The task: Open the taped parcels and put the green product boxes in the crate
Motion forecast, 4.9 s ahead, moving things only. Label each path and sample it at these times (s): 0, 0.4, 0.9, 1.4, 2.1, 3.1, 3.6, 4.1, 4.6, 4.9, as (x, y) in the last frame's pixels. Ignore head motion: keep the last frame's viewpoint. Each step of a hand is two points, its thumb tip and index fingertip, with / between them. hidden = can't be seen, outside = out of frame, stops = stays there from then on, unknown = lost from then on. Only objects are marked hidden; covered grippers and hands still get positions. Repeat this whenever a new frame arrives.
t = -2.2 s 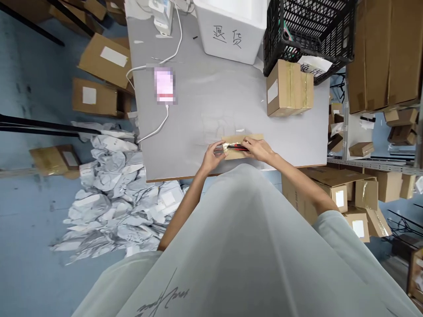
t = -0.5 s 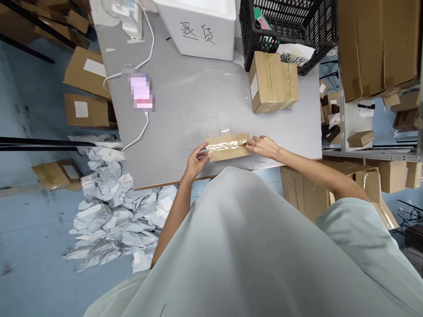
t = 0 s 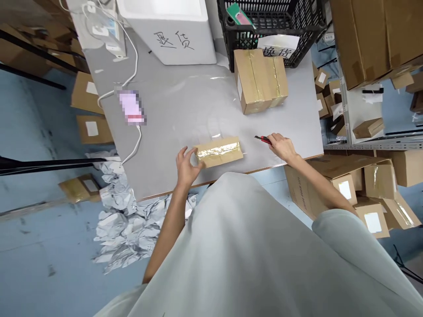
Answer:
small taped cardboard parcel: (219, 151) (219, 152) (228, 149) (227, 145) (228, 144) (229, 145) (230, 146) (229, 148) (231, 148) (232, 142)
red and black utility knife: (264, 139) (257, 147) (246, 148) (233, 149) (221, 155) (211, 155) (214, 157) (221, 165) (256, 151) (258, 149)
left hand: (206, 160)/(200, 148) (233, 151)/(237, 138) (228, 151)/(228, 132) (209, 150)/(207, 138) (208, 143)/(209, 141) (211, 143)/(211, 142) (211, 144)/(211, 144) (210, 146)/(211, 145) (213, 143)/(214, 136) (246, 156)/(243, 138)
right hand: (270, 142)/(266, 141) (256, 152)/(259, 147) unknown

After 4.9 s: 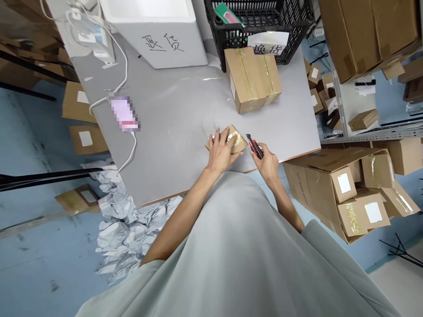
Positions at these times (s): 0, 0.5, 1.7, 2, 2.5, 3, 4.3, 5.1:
small taped cardboard parcel: (229, 142) (229, 143) (231, 147) (232, 148) (232, 147) (232, 147) (217, 144) (216, 147)
red and black utility knife: (255, 147) (246, 145) (246, 150) (249, 154) (250, 149) (251, 150) (246, 137) (212, 150)
left hand: (244, 154)/(240, 137) (243, 154)/(239, 136) (241, 158)/(242, 144) (242, 159)/(243, 145) (242, 159)/(242, 144) (242, 159)/(242, 144) (209, 164)/(192, 142) (204, 162)/(200, 148)
right hand: (253, 152)/(256, 145) (248, 152)/(246, 140) (253, 164)/(247, 149) (256, 171)/(249, 155) (256, 165)/(252, 151) (258, 165)/(252, 151) (245, 142)/(246, 139) (214, 151)/(209, 149)

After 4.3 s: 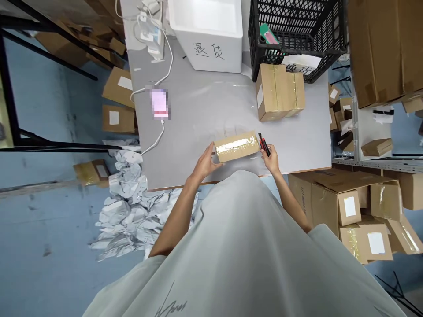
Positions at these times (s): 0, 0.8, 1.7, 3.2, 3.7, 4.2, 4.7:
small taped cardboard parcel: (236, 146) (235, 148) (237, 148) (250, 144) (230, 149) stops
red and black utility knife: (264, 144) (232, 151) (226, 150) (275, 152) (240, 154) (224, 158) (220, 158)
left hand: (226, 163)/(215, 140) (222, 160)/(221, 147) (224, 158)/(221, 147) (247, 159)/(244, 129) (215, 150)/(213, 142) (215, 144)/(212, 142) (214, 145)/(213, 143)
right hand: (262, 149)/(263, 147) (234, 153)/(230, 150) (234, 150)/(231, 152) (272, 155)/(270, 153) (237, 158)/(238, 153) (226, 164)/(224, 152) (222, 165)/(222, 153)

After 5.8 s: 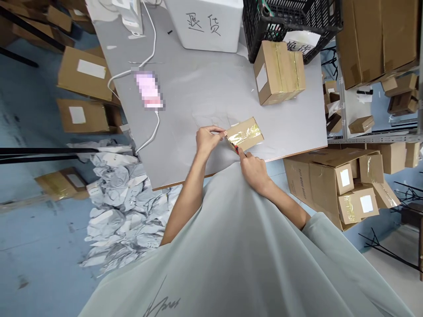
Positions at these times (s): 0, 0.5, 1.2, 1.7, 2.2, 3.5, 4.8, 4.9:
red and black utility knife: (236, 149) (242, 147) (259, 144) (253, 141) (266, 146) (280, 116) (284, 132) (284, 133)
left hand: (226, 133)/(225, 131) (226, 134)/(225, 133) (235, 136)/(226, 131) (233, 137)/(227, 132) (230, 134)/(225, 125) (257, 138)/(257, 127) (258, 143)/(256, 116) (254, 142)/(251, 115)
right hand: (246, 161)/(239, 148) (247, 162)/(240, 150) (253, 162)/(246, 149) (248, 162)/(239, 149) (263, 165)/(254, 151) (267, 142)/(260, 127) (278, 137)/(276, 139) (278, 138)/(277, 139)

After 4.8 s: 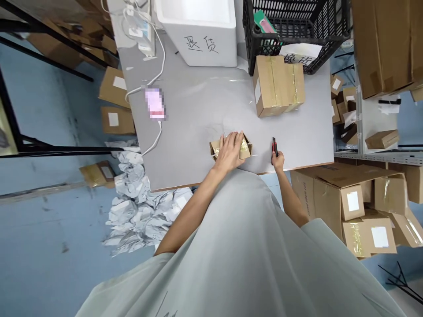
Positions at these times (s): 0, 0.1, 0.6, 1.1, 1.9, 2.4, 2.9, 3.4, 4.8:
small taped cardboard parcel: (231, 147) (227, 147) (217, 150) (230, 147) (231, 153) (231, 149) stops
left hand: (245, 159)/(243, 133) (240, 159)/(238, 131) (208, 165)/(194, 138) unknown
right hand: (274, 151)/(273, 153) (275, 152)/(274, 153) (243, 143)/(239, 147) (248, 147)/(246, 146) (249, 155)/(244, 141) (250, 130)/(251, 138) (251, 136)/(250, 131) (242, 152)/(240, 149) (247, 153)/(243, 149)

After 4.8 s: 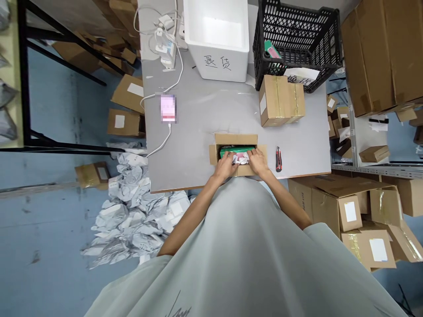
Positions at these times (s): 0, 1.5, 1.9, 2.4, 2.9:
crumpled white packing paper: (241, 159) (190, 161) (197, 159) stops
left hand: (236, 163)/(236, 155) (185, 163)/(181, 159) (225, 160)/(229, 150) (230, 158)/(234, 147) (226, 155)/(229, 140)
right hand: (250, 158)/(247, 155) (190, 159)/(190, 158) (245, 155)/(242, 147) (249, 156)/(245, 144) (247, 152)/(247, 134)

